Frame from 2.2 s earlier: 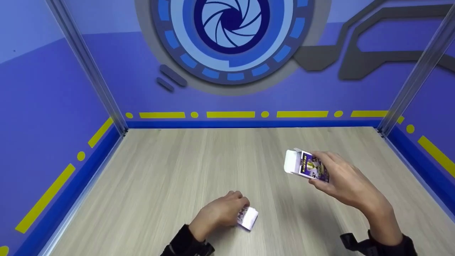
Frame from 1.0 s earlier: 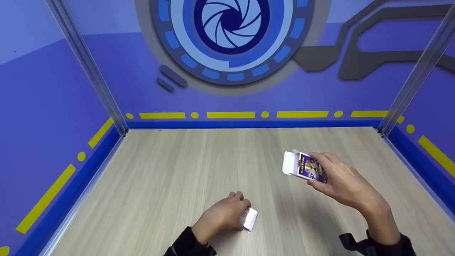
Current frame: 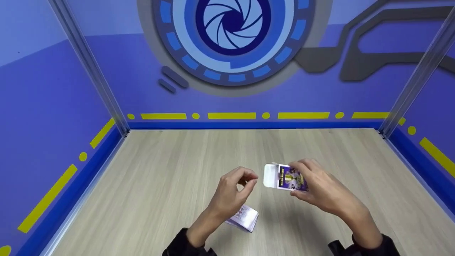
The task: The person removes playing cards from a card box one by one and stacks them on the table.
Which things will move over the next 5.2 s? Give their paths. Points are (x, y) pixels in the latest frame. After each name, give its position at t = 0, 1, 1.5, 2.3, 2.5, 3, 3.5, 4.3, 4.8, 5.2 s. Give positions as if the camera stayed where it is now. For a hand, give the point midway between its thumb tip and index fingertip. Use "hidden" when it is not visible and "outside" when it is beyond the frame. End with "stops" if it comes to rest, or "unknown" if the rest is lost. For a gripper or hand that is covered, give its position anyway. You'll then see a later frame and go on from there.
purple card box: (290, 178) (274, 191) (277, 187) (281, 184) (280, 184) (291, 175) (302, 168) stops
pink patterned playing card: hidden (257, 190) (257, 187) (255, 184) (255, 185) (248, 182) (247, 197) (246, 214) (247, 218) (247, 219)
left hand: (259, 182) (260, 189) (257, 184) (259, 187) (258, 189) (253, 184) (250, 197) (244, 213) (244, 219) (248, 223)
right hand: (291, 182) (275, 193) (277, 190) (280, 187) (280, 187) (292, 178) (302, 172) stops

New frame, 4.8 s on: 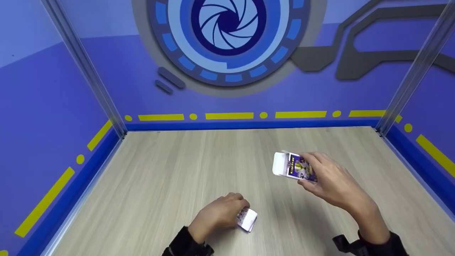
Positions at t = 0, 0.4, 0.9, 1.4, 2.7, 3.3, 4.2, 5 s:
purple card box: (300, 167) (298, 168) (298, 169) (296, 170) (270, 187) (270, 189) (278, 181) (285, 174)
pink patterned playing card: hidden hidden hidden hidden hidden (252, 189) (251, 180) (245, 179)
left hand: (242, 219) (246, 223) (247, 223) (251, 214) (255, 185) (254, 186) (252, 180) (250, 181)
right hand: (301, 172) (300, 173) (299, 173) (297, 173) (270, 191) (269, 192) (277, 184) (286, 177)

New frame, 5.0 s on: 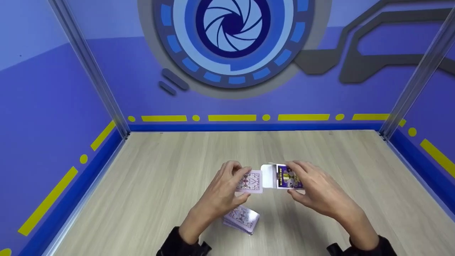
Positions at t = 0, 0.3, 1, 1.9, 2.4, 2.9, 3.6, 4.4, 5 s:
purple card box: (288, 177) (300, 168) (301, 168) (299, 171) (298, 172) (298, 172) (286, 180) (273, 192) (274, 190)
pink patterned playing card: (248, 181) (246, 183) (246, 207) (247, 219) (247, 220) stops
left hand: (253, 183) (249, 185) (248, 208) (246, 220) (243, 223) (246, 219) (258, 186) stops
right hand: (289, 180) (300, 173) (301, 172) (300, 174) (298, 175) (297, 176) (287, 184) (273, 194) (274, 193)

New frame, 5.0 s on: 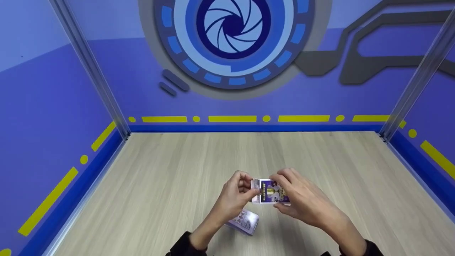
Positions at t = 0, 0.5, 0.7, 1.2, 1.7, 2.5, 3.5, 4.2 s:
purple card box: (274, 191) (279, 186) (279, 187) (279, 187) (291, 174) (304, 166) (303, 168) (301, 169)
pink patterned playing card: (255, 191) (254, 185) (254, 186) (254, 187) (247, 185) (246, 210) (245, 221) (247, 222)
left hand: (258, 188) (253, 182) (257, 188) (258, 191) (249, 187) (245, 210) (242, 220) (249, 226)
right hand: (274, 194) (278, 190) (278, 191) (278, 190) (292, 178) (307, 171) (304, 173) (303, 174)

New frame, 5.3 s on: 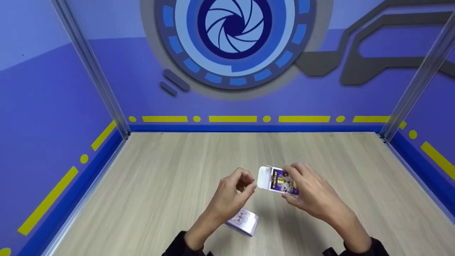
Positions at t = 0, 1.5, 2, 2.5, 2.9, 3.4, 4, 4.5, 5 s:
purple card box: (283, 181) (274, 189) (276, 188) (277, 188) (283, 182) (292, 174) stops
pink patterned playing card: hidden (255, 188) (253, 187) (253, 187) (250, 182) (248, 192) (244, 211) (244, 219) (245, 220)
left hand: (257, 186) (254, 184) (254, 185) (258, 190) (250, 184) (247, 191) (241, 209) (241, 219) (238, 218)
right hand: (285, 185) (274, 193) (275, 192) (276, 191) (283, 185) (294, 177) stops

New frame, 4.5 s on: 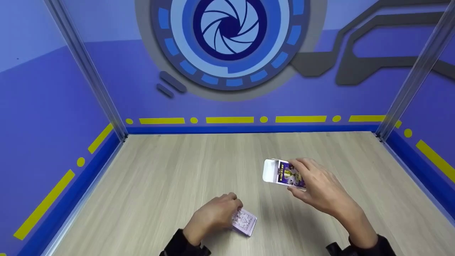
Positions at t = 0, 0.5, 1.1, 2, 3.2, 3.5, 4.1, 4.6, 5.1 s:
purple card box: (289, 174) (289, 174) (288, 176) (287, 176) (269, 190) (270, 188) (278, 183) (276, 184) (286, 175)
pink patterned playing card: hidden hidden hidden hidden (251, 190) (252, 188) (251, 183) (252, 185) (244, 183)
left hand: (238, 220) (236, 219) (244, 226) (249, 209) (254, 189) (253, 187) (248, 181) (256, 189) (249, 186)
right hand: (290, 178) (290, 178) (289, 179) (288, 180) (269, 192) (270, 191) (277, 186) (275, 187) (288, 178)

